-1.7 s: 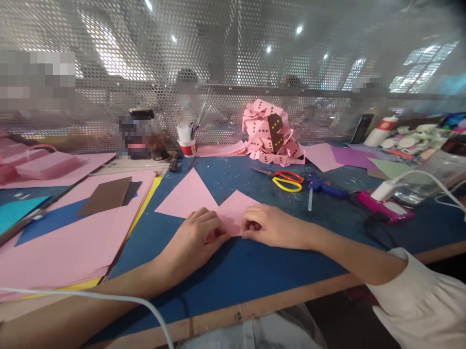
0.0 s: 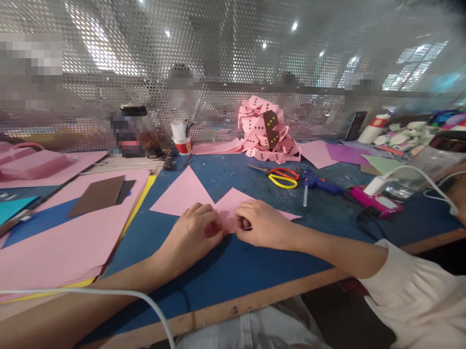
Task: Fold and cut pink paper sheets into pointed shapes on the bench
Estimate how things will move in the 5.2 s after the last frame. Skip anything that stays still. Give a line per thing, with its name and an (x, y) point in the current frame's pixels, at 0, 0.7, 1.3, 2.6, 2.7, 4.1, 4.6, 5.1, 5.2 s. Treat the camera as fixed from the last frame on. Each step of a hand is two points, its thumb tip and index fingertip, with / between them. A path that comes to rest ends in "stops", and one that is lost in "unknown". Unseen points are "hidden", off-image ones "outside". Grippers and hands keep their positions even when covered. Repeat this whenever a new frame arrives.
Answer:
pink paper triangle: (232, 210) (233, 209) (233, 209) (239, 210) (239, 210) (241, 210) (235, 208) stops
left hand: (224, 227)/(219, 232) (224, 229)/(228, 234) (224, 231)/(236, 236) stops
right hand: (240, 228)/(244, 229) (240, 233)/(243, 229) (241, 231)/(245, 229) (259, 228)/(260, 227) (261, 228)/(262, 227) (280, 226)/(280, 223) (242, 231)/(246, 228) stops

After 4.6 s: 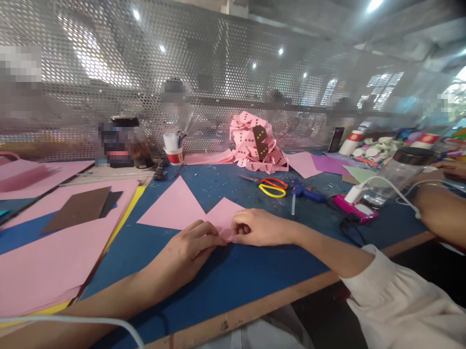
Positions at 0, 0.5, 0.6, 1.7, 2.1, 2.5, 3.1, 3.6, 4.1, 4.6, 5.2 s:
right hand: (233, 241)/(237, 238) (232, 239)/(236, 237) (233, 240)/(237, 237) (243, 237)/(245, 236) (248, 236)/(248, 236) (253, 236)/(254, 235) (260, 233)/(262, 235) (266, 233)/(267, 232) stops

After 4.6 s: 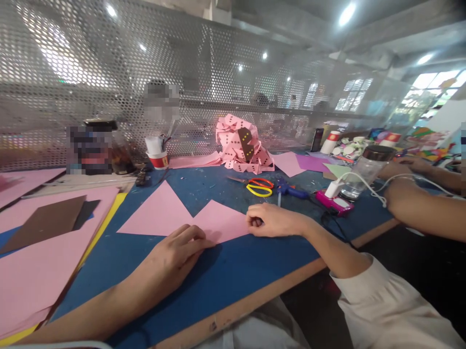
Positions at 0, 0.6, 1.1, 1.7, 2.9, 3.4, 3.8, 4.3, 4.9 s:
right hand: (253, 229)/(253, 230) (255, 230)/(256, 229) (257, 229)/(260, 228) (268, 228)/(268, 227) (269, 229)/(268, 227) (268, 223)/(269, 226) (268, 225)/(268, 224) (269, 225)/(268, 224) (273, 223)/(268, 224)

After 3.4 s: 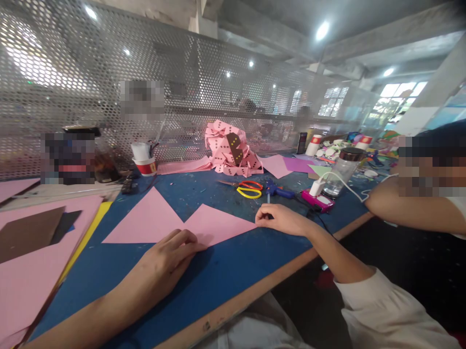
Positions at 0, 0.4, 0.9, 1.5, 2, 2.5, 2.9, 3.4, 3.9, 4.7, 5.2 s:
pink paper triangle: (212, 226) (211, 225) (212, 226) (212, 226) (212, 226) (211, 227) (202, 223) (198, 228) (195, 229) stops
left hand: (194, 250)/(208, 248) (194, 251)/(209, 247) (193, 251)/(208, 247) (193, 251)/(208, 248) (193, 251)/(208, 249) (193, 250)/(209, 248) (193, 249)/(203, 250) (183, 252)/(187, 256) (174, 256)/(178, 258) (162, 257)/(161, 261) (160, 257)/(153, 262)
right hand: (258, 223)/(259, 226) (258, 225)/(258, 224) (259, 225)/(258, 225) (263, 222)/(258, 224) (259, 225)/(258, 224) (256, 222)/(259, 223) (206, 244)/(206, 241) (204, 248)/(206, 244) (195, 251)/(197, 247) (198, 246)/(199, 247) (199, 247)/(199, 247)

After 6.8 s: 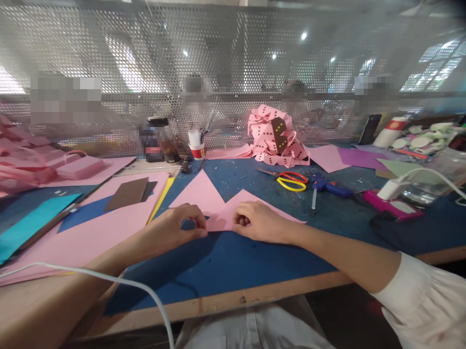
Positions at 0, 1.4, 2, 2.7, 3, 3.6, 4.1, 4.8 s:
left hand: (206, 231)/(203, 230) (218, 226)/(210, 231) (217, 226)/(210, 231) (218, 228)/(228, 234) (216, 228)/(225, 235) (210, 229)/(219, 237) (205, 230)/(214, 237) (200, 232)/(211, 237)

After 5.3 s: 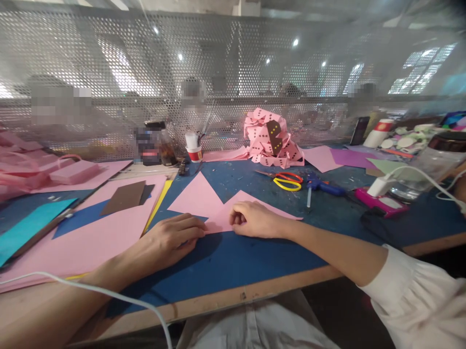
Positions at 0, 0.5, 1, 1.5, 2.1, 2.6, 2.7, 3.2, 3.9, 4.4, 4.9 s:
pink paper triangle: (230, 211) (230, 211) (230, 212) (230, 210) (231, 211) (234, 215) (233, 218) (235, 217) (234, 217) (235, 205) (237, 204)
left hand: (196, 236)/(210, 238) (187, 238)/(201, 238) (180, 240)/(193, 240) (180, 238)/(195, 231) (189, 242)/(203, 238) (190, 239)/(201, 239) (191, 239)/(201, 239) (192, 238)/(199, 239) (195, 239)/(201, 240) (224, 224)/(226, 225) (228, 224)/(228, 225)
right hand: (237, 229)/(232, 225) (238, 229)/(233, 225) (238, 229)/(233, 226) (239, 229)/(234, 226) (240, 230)/(233, 226) (238, 213)/(233, 216) (237, 214)/(232, 216) (236, 209)/(233, 210) (238, 212)/(234, 213) (237, 227)/(231, 224) (237, 227)/(235, 224)

